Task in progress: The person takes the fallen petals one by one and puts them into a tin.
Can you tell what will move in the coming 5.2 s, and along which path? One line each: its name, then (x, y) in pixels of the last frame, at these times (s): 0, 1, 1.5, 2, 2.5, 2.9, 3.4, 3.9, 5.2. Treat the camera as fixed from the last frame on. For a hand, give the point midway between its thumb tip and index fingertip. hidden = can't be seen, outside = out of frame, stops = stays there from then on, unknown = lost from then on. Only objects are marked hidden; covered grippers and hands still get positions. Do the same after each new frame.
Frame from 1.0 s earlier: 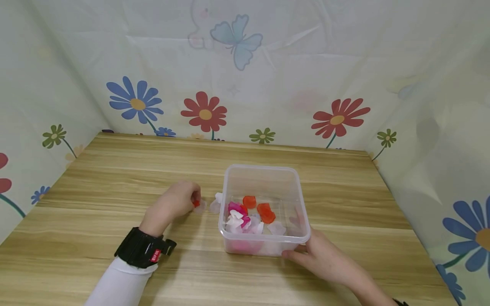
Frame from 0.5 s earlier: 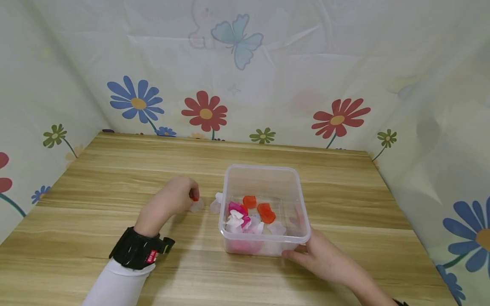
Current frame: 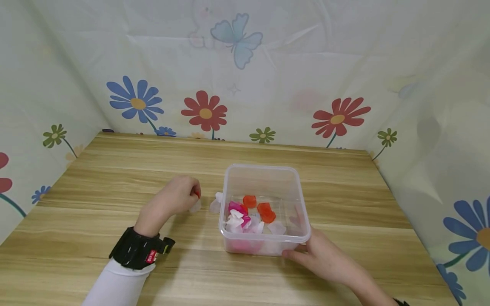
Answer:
red petal: (196, 195) (202, 195) (201, 187) (212, 183) (229, 186) (242, 200) (239, 224) stops
left hand: (202, 195) (207, 195) (208, 188) (219, 184) (235, 189) (248, 202) (244, 193) (226, 178) (206, 199)

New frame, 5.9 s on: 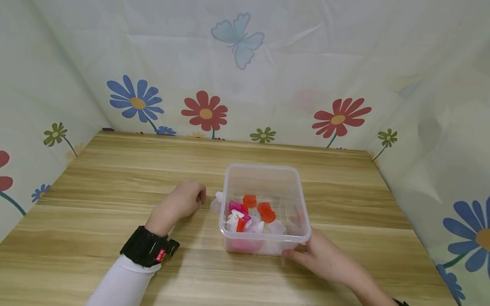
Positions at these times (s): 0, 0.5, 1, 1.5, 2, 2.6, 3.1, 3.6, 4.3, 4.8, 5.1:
translucent pale pink petal: hidden (206, 179) (218, 173) (236, 189) (243, 202) (256, 208) stops
left hand: (207, 200) (214, 180) (226, 174) (244, 191) (251, 201) (232, 178) (226, 190) (228, 202) (224, 206) (221, 199) (221, 195)

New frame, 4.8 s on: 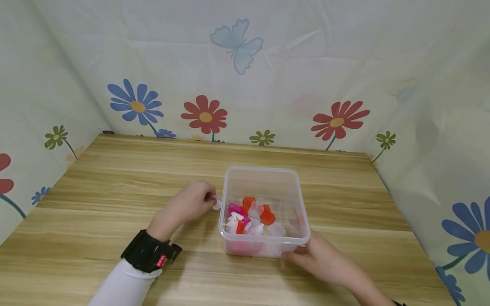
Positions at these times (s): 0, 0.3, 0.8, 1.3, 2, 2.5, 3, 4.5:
pinkish white petal: (216, 199) (213, 192) (213, 180) (224, 180) (238, 188) (239, 218) stops
left hand: (221, 201) (220, 197) (222, 184) (233, 183) (244, 189) (244, 189) (225, 175) (226, 209)

